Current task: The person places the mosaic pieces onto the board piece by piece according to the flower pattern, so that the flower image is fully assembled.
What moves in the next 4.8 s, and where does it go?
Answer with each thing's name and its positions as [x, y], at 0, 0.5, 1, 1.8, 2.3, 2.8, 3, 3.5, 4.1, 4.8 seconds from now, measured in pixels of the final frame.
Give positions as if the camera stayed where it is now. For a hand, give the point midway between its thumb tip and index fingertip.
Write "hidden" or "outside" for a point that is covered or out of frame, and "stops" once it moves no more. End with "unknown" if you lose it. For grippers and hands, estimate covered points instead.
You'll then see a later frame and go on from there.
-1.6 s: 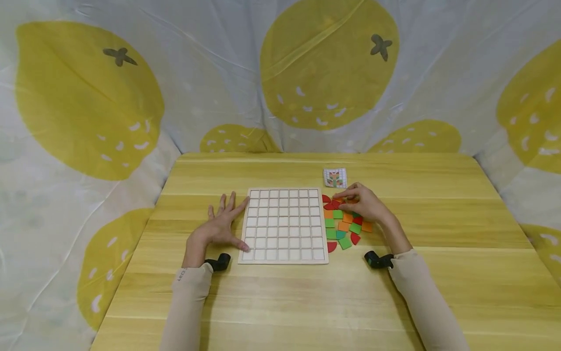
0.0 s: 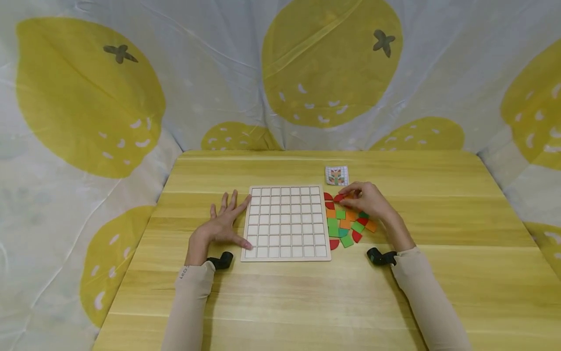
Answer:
red quarter-circle tile: [339, 198] [318, 198] [298, 200] stops
right hand: [335, 199] [314, 199] [293, 200] [292, 199] [297, 194] [332, 195] [337, 197] [346, 205] [340, 206] [337, 204]

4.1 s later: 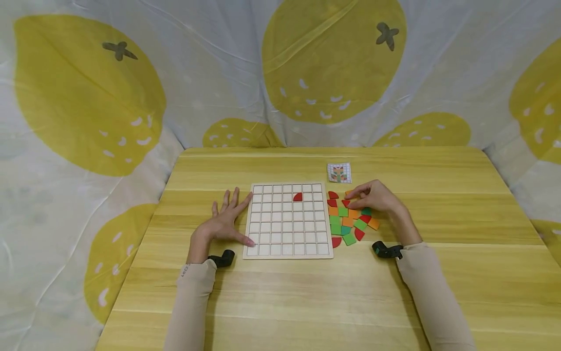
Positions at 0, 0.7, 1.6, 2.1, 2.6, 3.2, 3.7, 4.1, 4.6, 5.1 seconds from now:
red triangle tile: [346, 203] [345, 199] [343, 194] [305, 195] [289, 195] stops
right hand: [342, 204] [340, 201] [336, 198] [299, 198] [282, 197] [284, 196] [281, 196] [282, 195] [286, 192] [323, 190]

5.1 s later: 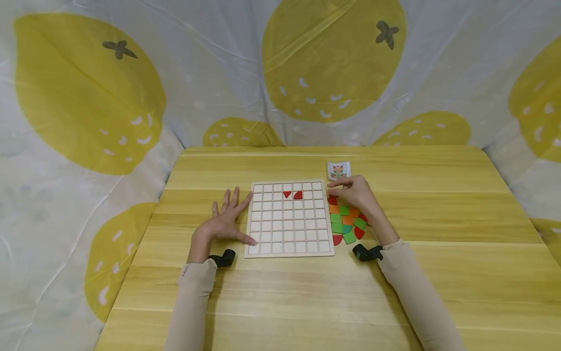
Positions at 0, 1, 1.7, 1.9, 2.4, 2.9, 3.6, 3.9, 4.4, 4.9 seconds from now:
red quarter-circle tile: [334, 194] [334, 194] [335, 194] [334, 193] [334, 192] [334, 192] [332, 192] [328, 190] [285, 192] [276, 196]
right hand: [322, 189] [333, 193] [331, 195] [331, 194] [329, 193] [328, 193] [327, 192] [321, 191] [280, 194] [270, 197]

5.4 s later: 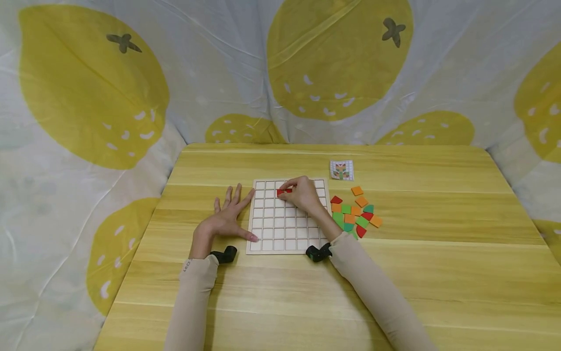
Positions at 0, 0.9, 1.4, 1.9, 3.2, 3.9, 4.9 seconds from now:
orange square tile: [357, 190] [357, 190] hidden hidden [358, 195] [355, 193] [302, 201]
right hand: [273, 194] [279, 193] [325, 193] [341, 199] [352, 196] [350, 195] [297, 201]

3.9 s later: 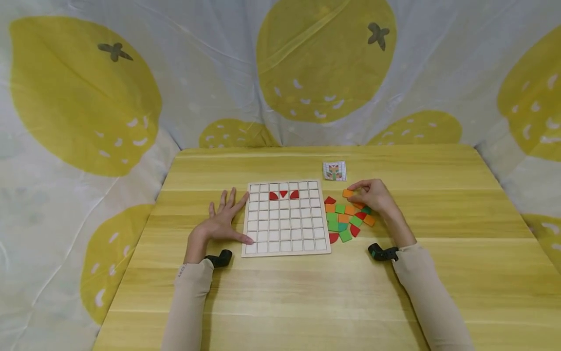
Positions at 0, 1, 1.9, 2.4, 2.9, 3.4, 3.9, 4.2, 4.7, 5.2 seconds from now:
orange square tile: [348, 193] [296, 202] stops
orange square tile: [356, 202] [356, 202] [356, 202] [357, 203] [359, 204] [352, 198] [350, 196] [334, 194] [291, 200] [286, 201]
right hand: [343, 195] [291, 202] [291, 199] [336, 193] [354, 203] [349, 199] [347, 199] [331, 196] [287, 202] [281, 202]

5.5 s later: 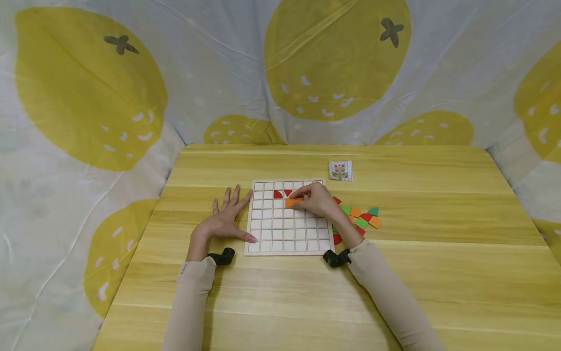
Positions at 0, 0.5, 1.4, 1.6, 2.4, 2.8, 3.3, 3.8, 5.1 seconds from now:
orange square tile: [335, 208] [335, 208] [335, 208] [335, 208] [336, 204] [336, 202] [310, 202] [283, 201] [279, 203]
right hand: [284, 203] [285, 200] [336, 205] [334, 207] [333, 207] [333, 205] [306, 203] [277, 203] [287, 200]

